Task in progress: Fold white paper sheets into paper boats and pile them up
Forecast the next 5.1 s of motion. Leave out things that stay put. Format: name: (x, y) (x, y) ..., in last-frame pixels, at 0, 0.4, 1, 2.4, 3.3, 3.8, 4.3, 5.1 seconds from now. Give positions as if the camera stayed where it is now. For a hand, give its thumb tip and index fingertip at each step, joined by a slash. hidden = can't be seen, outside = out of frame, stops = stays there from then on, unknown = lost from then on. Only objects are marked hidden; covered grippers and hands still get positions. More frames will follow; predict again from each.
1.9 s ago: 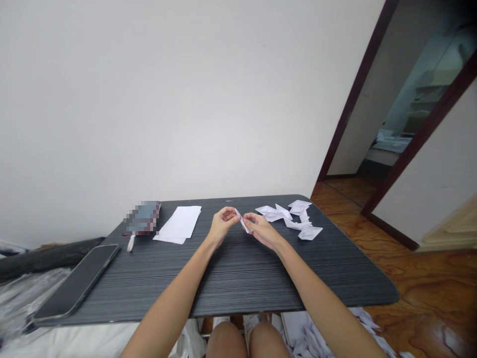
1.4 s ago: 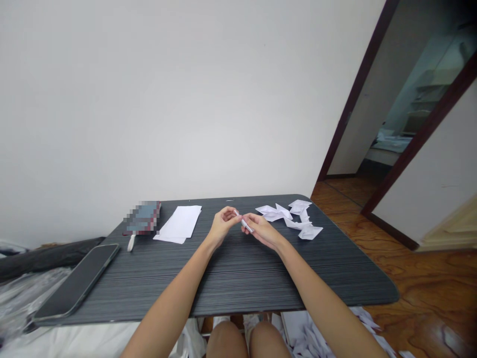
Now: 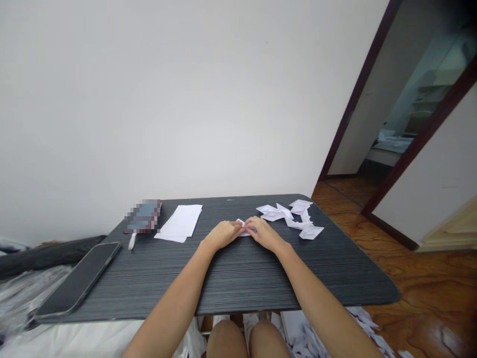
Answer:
right hand: (246, 230)/(242, 231) (249, 228)/(245, 230) (251, 227)/(250, 229) (254, 230)/(245, 230) (246, 226)/(245, 221) (252, 221)/(250, 222) (251, 227)/(248, 228) (254, 229)/(246, 232)

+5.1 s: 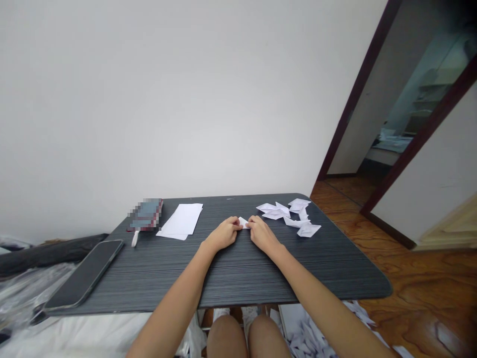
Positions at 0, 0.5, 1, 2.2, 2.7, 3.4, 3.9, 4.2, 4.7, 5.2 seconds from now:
left hand: (236, 229)/(245, 231) (232, 227)/(234, 228) (233, 215)/(236, 221) (232, 218)/(234, 218) (234, 220)/(236, 219) (233, 218)/(233, 216) (230, 219)/(229, 220) (231, 224)/(233, 228) (233, 231)/(231, 235) (241, 225)/(237, 225)
right hand: (252, 227)/(245, 230) (249, 223)/(249, 218) (246, 221)/(244, 219) (255, 220)/(248, 214) (254, 221)/(251, 219) (257, 215)/(255, 213) (252, 218)/(255, 220) (254, 223)/(254, 226) (253, 233)/(251, 237) (253, 223)/(254, 227)

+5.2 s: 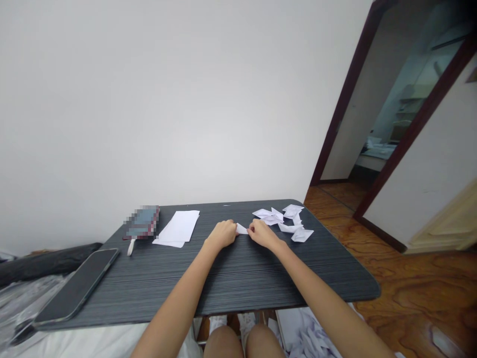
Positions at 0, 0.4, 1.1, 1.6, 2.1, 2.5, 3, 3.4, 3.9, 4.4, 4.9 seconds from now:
white folded paper boat: (241, 230) (238, 219) (240, 220) (238, 217) (242, 228) (244, 223) (246, 223) (243, 221) (243, 218) (243, 220) (240, 223)
left hand: (239, 232)/(235, 231) (236, 224)/(232, 229) (236, 219)/(238, 216) (237, 216)/(234, 215) (244, 227)/(243, 226) (246, 226)/(243, 216) (242, 231)/(246, 223) (238, 223)/(240, 221) (238, 220)/(239, 217) (237, 220)/(237, 218) (242, 225)/(244, 224)
right hand: (250, 229)/(251, 233) (247, 215)/(248, 219) (244, 219)/(240, 215) (246, 220)/(242, 218) (243, 220)/(242, 220) (247, 217)/(246, 217) (251, 222)/(247, 216) (249, 225)/(244, 217) (250, 219)/(251, 218) (249, 220)/(249, 219) (245, 224)/(244, 222)

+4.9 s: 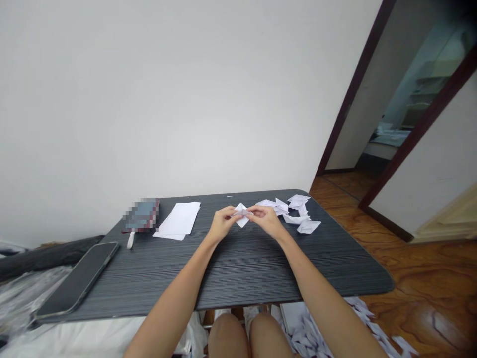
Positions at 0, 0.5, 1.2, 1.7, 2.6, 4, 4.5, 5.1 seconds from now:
left hand: (243, 217)/(246, 216) (242, 214)/(242, 204) (244, 216)/(241, 203) (245, 218)/(246, 210) (242, 220)/(243, 224) (242, 215)/(240, 229) (242, 217)/(245, 222) (244, 218)/(246, 221)

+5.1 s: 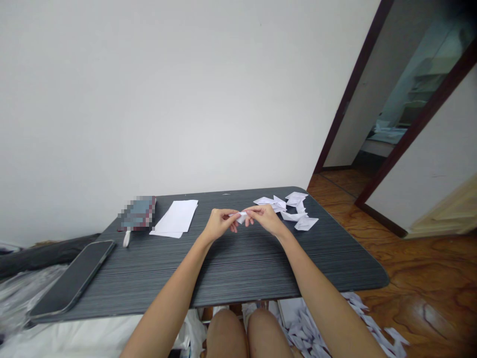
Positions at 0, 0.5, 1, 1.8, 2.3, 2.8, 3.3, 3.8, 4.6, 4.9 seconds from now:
left hand: (241, 215)/(243, 218) (239, 213)/(240, 217) (238, 214)/(240, 217) (239, 215)/(244, 217) (244, 223)/(247, 215) (243, 220)/(243, 210) (239, 213)/(239, 206) (242, 215)/(237, 210) (249, 223)/(247, 226) (245, 216)/(248, 229)

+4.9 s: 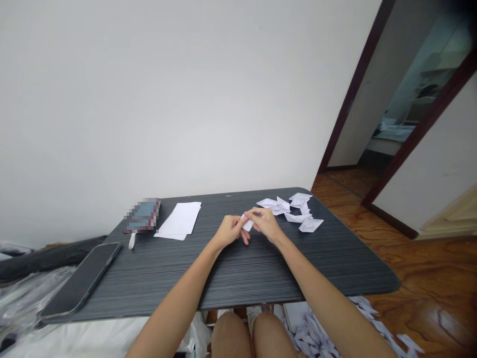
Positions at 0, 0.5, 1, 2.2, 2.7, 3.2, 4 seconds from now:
white folded paper boat: (247, 223) (246, 224) (243, 216) stops
left hand: (249, 218)/(252, 231) (245, 218)/(248, 221) (237, 212)/(244, 211) (242, 217)/(243, 215) (242, 215)/(242, 208) (242, 214)/(243, 222) (235, 210)/(238, 216)
right hand: (246, 213)/(245, 219) (244, 216)/(241, 218) (251, 214)/(244, 216) (250, 216)/(254, 217) (249, 214)/(257, 209) (247, 213)/(246, 218) (251, 212)/(245, 212)

